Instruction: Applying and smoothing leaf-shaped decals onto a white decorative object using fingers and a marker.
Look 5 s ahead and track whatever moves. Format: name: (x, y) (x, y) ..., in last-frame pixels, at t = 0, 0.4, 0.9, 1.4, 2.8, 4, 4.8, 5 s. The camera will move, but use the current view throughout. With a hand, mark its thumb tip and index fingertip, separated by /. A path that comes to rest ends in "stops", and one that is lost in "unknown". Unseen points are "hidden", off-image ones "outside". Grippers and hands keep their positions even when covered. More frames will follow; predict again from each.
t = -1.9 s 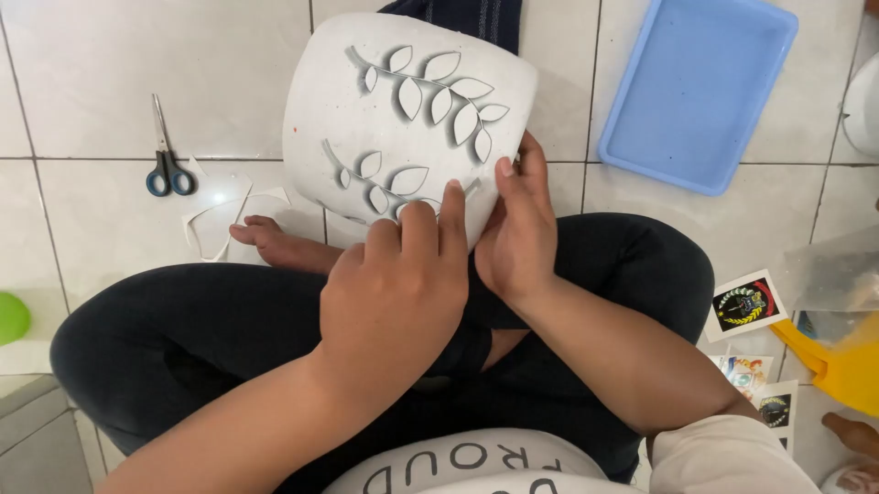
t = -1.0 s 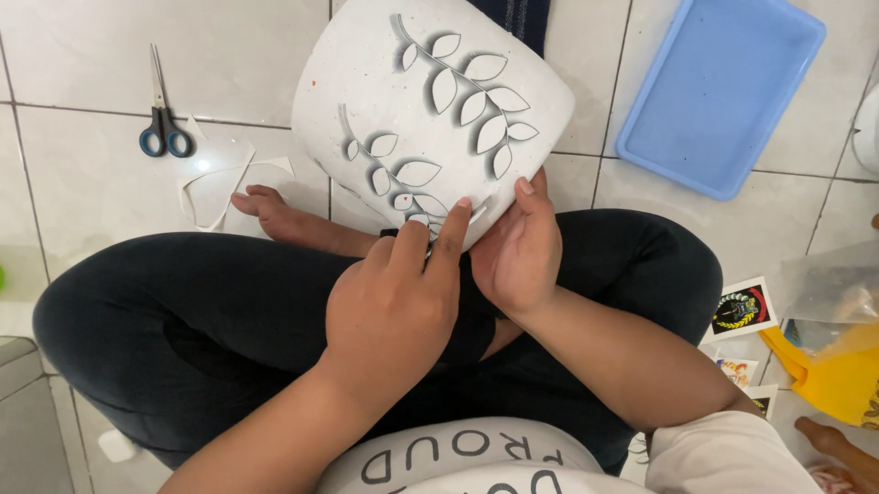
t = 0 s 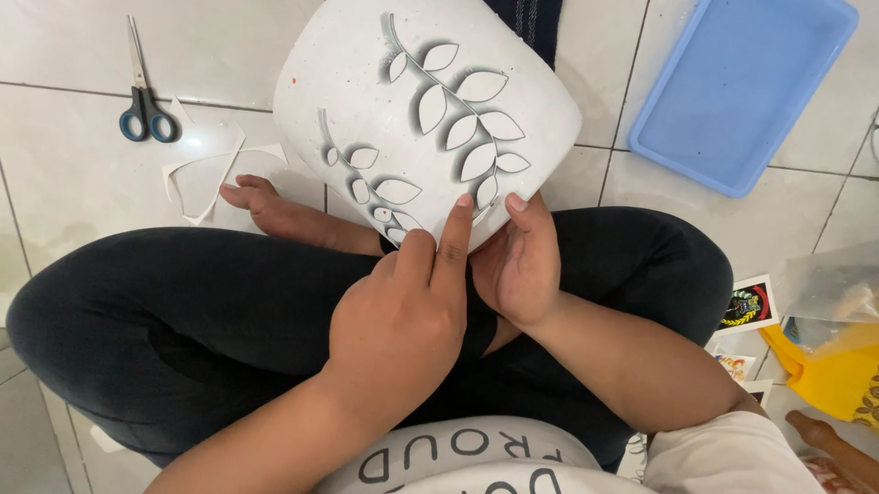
thin metal craft knife: (475, 220) (474, 222) (475, 223) (474, 223) (475, 227) (480, 228) (476, 224) (454, 217)
left hand: (435, 255)/(464, 200) (434, 261)/(461, 201) (430, 260)/(463, 203) (428, 263)/(460, 204) (429, 262)/(462, 205) (434, 258)/(471, 208) (444, 251)/(465, 207) (431, 241)/(439, 201)
right hand: (512, 191)/(473, 141) (510, 194)/(477, 142) (511, 193)/(479, 138) (512, 191)/(477, 138) (515, 191)/(485, 136) (531, 182)/(492, 129) (546, 177)/(494, 132) (516, 201)/(459, 170)

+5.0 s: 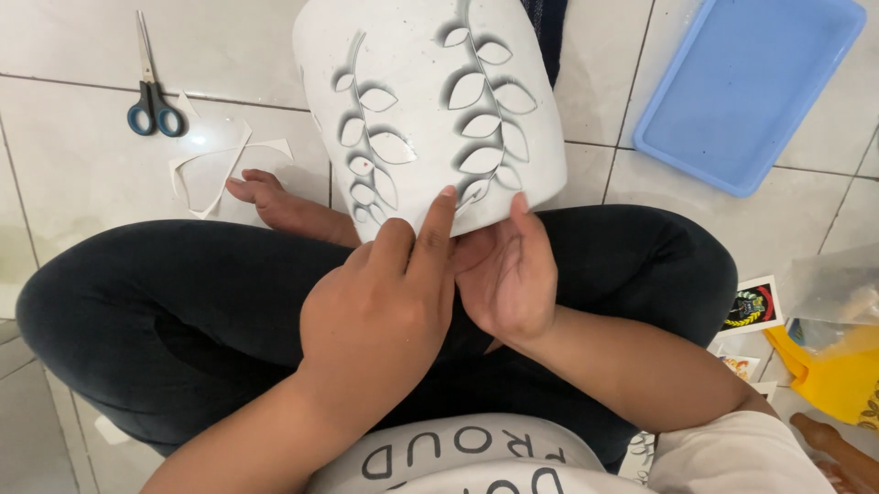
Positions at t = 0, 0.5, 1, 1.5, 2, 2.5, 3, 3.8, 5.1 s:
thin metal craft knife: (460, 209) (440, 222) (440, 223) (441, 221) (440, 223) (442, 225) (446, 227) (452, 234) (445, 244)
left hand: (436, 233)/(445, 193) (410, 272)/(427, 206) (413, 269)/(424, 204) (407, 264)/(422, 203) (405, 275)/(422, 204) (406, 270)/(425, 209) (406, 264)/(428, 210) (410, 270)/(440, 213) (402, 281)/(430, 226)
right hand: (522, 195)/(465, 164) (477, 206)/(449, 168) (473, 208)/(441, 173) (473, 209)/(438, 180) (473, 207)/(441, 201) (478, 207)/(441, 195) (484, 203)/(448, 201) (486, 203)/(457, 224) (502, 192)/(475, 159)

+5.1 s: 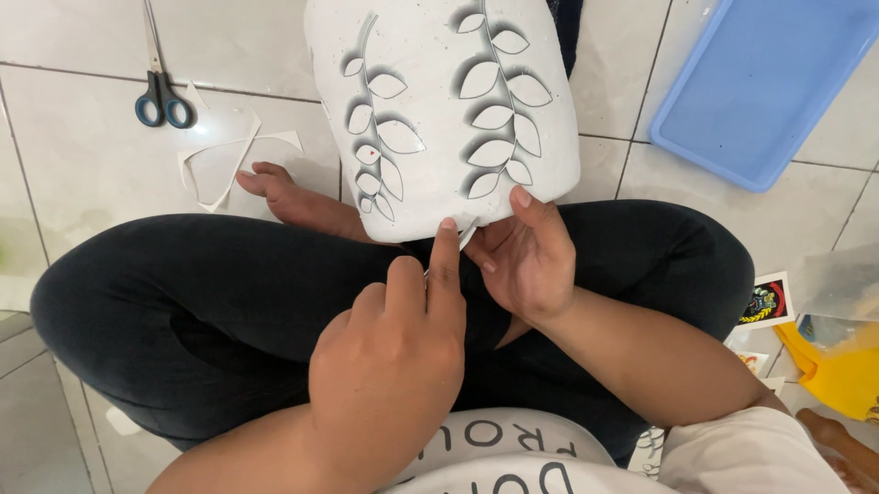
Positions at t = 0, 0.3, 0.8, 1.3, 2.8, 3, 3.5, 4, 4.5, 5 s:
white pot with leaf decals: (444, 96) (447, 95) (449, 95) (445, 104) (443, 110) stops
thin metal craft knife: (461, 242) (465, 220) (483, 197) (500, 175) (512, 184) (511, 183) (508, 182) (506, 178) (498, 179) (496, 182)
left hand: (418, 279)/(446, 224) (431, 257)/(454, 207) (446, 179)/(501, 132) (457, 187)/(496, 147) (451, 205)/(504, 154) (451, 203)/(503, 155) (451, 201)/(498, 162) (449, 195)/(494, 163) (435, 200)/(488, 157) (435, 200)/(486, 161)
right hand: (518, 188)/(490, 153) (528, 173)/(499, 129) (561, 142)/(522, 109) (540, 171)/(525, 118) (540, 178)/(527, 114) (541, 176)/(527, 118) (540, 179)/(527, 125) (543, 181)/(530, 130) (543, 180)/(531, 130) (541, 176)/(523, 135)

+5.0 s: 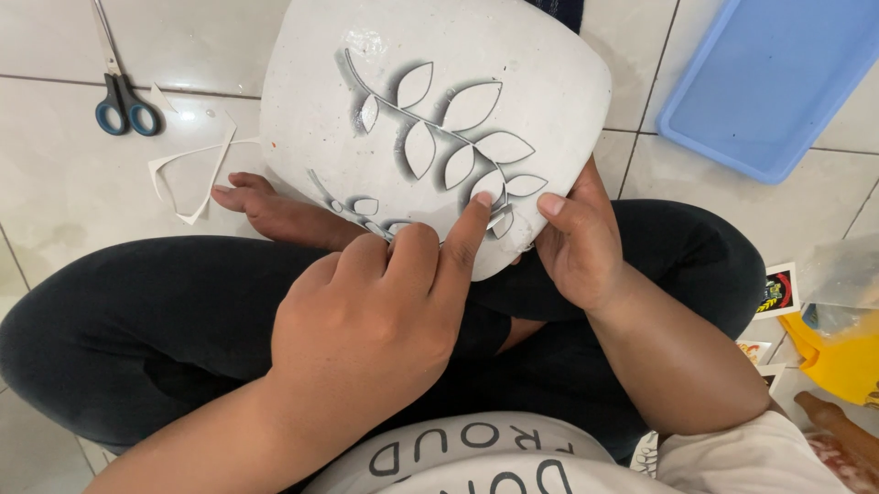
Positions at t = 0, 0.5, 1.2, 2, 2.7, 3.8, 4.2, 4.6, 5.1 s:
thin metal craft knife: (490, 220) (498, 226) (514, 236) (501, 234) (499, 235) (507, 247) (444, 205) (471, 221) (456, 212)
left hand: (423, 243)/(480, 194) (440, 249)/(488, 201) (449, 252)/(507, 203) (447, 261)/(485, 208) (467, 268)/(487, 214) (456, 280)/(496, 223) (461, 247)/(422, 183) (481, 257)/(458, 201) (452, 231)/(430, 213)
right hand: (540, 197)/(520, 145) (539, 195)/(524, 141) (574, 153)/(502, 156) (543, 193)/(486, 179) (545, 194)/(490, 189) (551, 190)/(497, 143) (599, 125)/(509, 80) (608, 113)/(525, 76) (622, 118)/(536, 79)

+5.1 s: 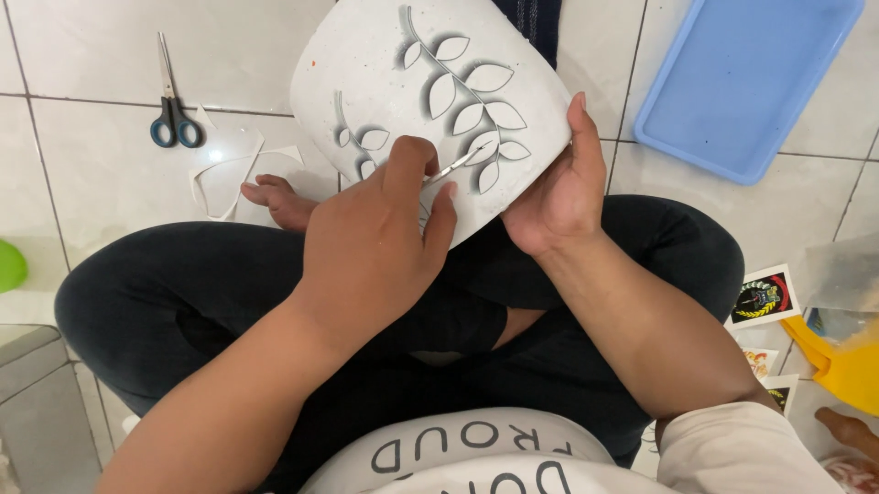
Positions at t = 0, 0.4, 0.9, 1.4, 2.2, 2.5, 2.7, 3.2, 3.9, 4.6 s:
white pot with leaf decals: (430, 111) (429, 111) (434, 101) (405, 89) (409, 92) (458, 74) (503, 56) (472, 19) (471, 24) (479, 38)
thin metal craft knife: (445, 172) (455, 180) (488, 203) (325, 145) (385, 240) (417, 210) (421, 175) (340, 73) (390, 92) (412, 99)
left hand: (442, 189)/(424, 173) (461, 203)/(435, 181) (489, 221)/(450, 208) (338, 214)/(292, 176) (464, 223)/(422, 237) (488, 204)/(447, 221) (492, 179)/(448, 188) (410, 135)/(358, 135) (337, 138)/(380, 77) (359, 135)/(398, 85)
right hand: (581, 97)/(513, 75) (579, 94)/(513, 73) (592, 94)/(517, 72) (470, 245)/(364, 271) outside/(481, 20) outside outside (490, 59)/outside (496, 129)/outside (499, 143)/outside

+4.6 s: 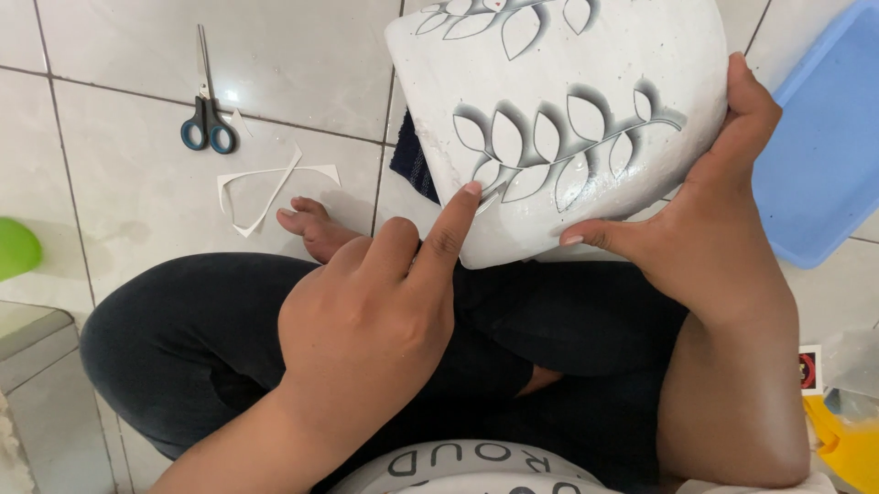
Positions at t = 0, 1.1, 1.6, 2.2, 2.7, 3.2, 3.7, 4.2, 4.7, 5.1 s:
thin metal craft knife: (482, 204) (479, 213) (468, 225) (458, 225) (453, 226) (454, 229) (440, 212) (451, 257) (462, 246) (415, 167)
left hand: (416, 234)/(469, 189) (421, 245)/(468, 191) (413, 254)/(459, 199) (386, 259)/(450, 203) (396, 255)/(442, 208) (402, 258)/(445, 214) (392, 241)/(430, 197) (420, 274)/(448, 231) (428, 262)/(455, 227) (378, 187)/(401, 150)
right hand: (561, 236)/(740, 67) (562, 234)/(733, 74) (563, 238)/(734, 75) (566, 239)/(725, 73) (563, 237)/(725, 74) (565, 236)/(721, 73) (565, 235)/(725, 72) (565, 236)/(732, 74) (566, 235)/(721, 78) (565, 233)/(723, 79)

